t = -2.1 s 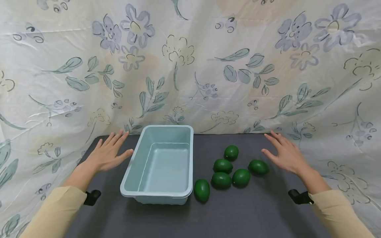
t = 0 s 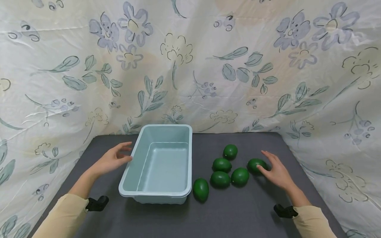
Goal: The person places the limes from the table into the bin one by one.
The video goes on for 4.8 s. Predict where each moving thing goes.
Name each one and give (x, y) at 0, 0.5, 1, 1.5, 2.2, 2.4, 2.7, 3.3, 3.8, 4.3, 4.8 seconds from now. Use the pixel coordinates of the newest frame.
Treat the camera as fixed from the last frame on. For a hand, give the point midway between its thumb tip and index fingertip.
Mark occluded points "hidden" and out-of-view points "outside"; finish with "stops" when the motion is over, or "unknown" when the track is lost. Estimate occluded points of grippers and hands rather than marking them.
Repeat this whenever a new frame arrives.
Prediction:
green lime: (257, 167) (257, 167) (256, 166) (256, 166) (256, 158) (255, 157) (251, 154) (242, 150) (233, 147) (223, 142) (211, 138)
right hand: (261, 160) (257, 163) (255, 164) (255, 164) (255, 157) (253, 155) (249, 152) (240, 148) (231, 144) (221, 140) (208, 136)

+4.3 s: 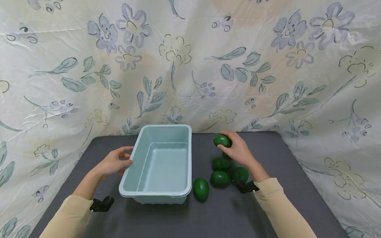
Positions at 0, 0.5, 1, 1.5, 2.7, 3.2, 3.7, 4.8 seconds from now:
green lime: (223, 141) (210, 137) (198, 135) (183, 135) (171, 160) stops
right hand: (220, 140) (208, 136) (195, 133) (180, 134) (161, 140) (168, 140) (185, 143) (220, 161)

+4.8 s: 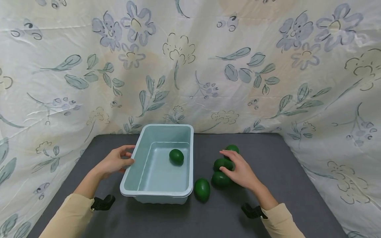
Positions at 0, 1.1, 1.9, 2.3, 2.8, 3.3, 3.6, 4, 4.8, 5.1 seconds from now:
green lime: hidden (241, 176) (241, 175) (242, 171) (236, 163) (229, 156) (225, 152) (220, 148) (208, 140) (201, 139)
right hand: (222, 161) (238, 172) (239, 173) (239, 168) (233, 160) (226, 153) (221, 149) (216, 145) (203, 137) (197, 136)

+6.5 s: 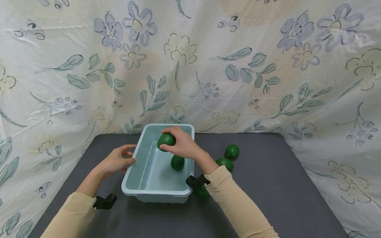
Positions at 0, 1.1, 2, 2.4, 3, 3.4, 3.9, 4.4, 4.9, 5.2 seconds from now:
green lime: (167, 141) (157, 169) stops
green lime: (202, 192) (202, 192) (202, 192) (202, 192) (202, 192) (202, 192) (203, 189) (202, 189) (205, 179) (207, 171)
right hand: (162, 140) (161, 139) (185, 151) (196, 161) (200, 178) (199, 185) (197, 188) (198, 189) (201, 178) (204, 170)

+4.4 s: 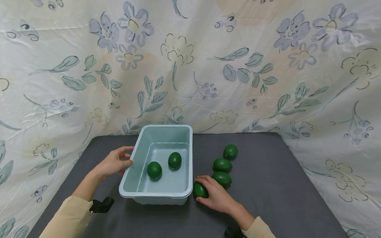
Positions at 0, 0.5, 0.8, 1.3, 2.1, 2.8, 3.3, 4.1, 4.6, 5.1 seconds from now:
green lime: (201, 190) (204, 180) (206, 172) (209, 163) (207, 148) (196, 141) (185, 138) (170, 140) (164, 141) (172, 181)
right hand: (197, 190) (200, 179) (202, 171) (206, 160) (204, 145) (194, 138) (183, 135) (167, 136) (161, 138) (163, 137)

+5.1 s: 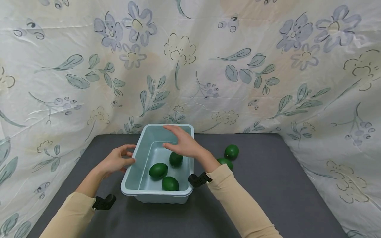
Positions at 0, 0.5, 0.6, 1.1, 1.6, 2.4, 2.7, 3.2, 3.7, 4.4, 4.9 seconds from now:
right hand: (164, 135) (172, 135) (175, 135) (194, 140) (210, 149) (218, 166) (220, 171) (220, 178) (219, 178) (219, 178) (218, 174)

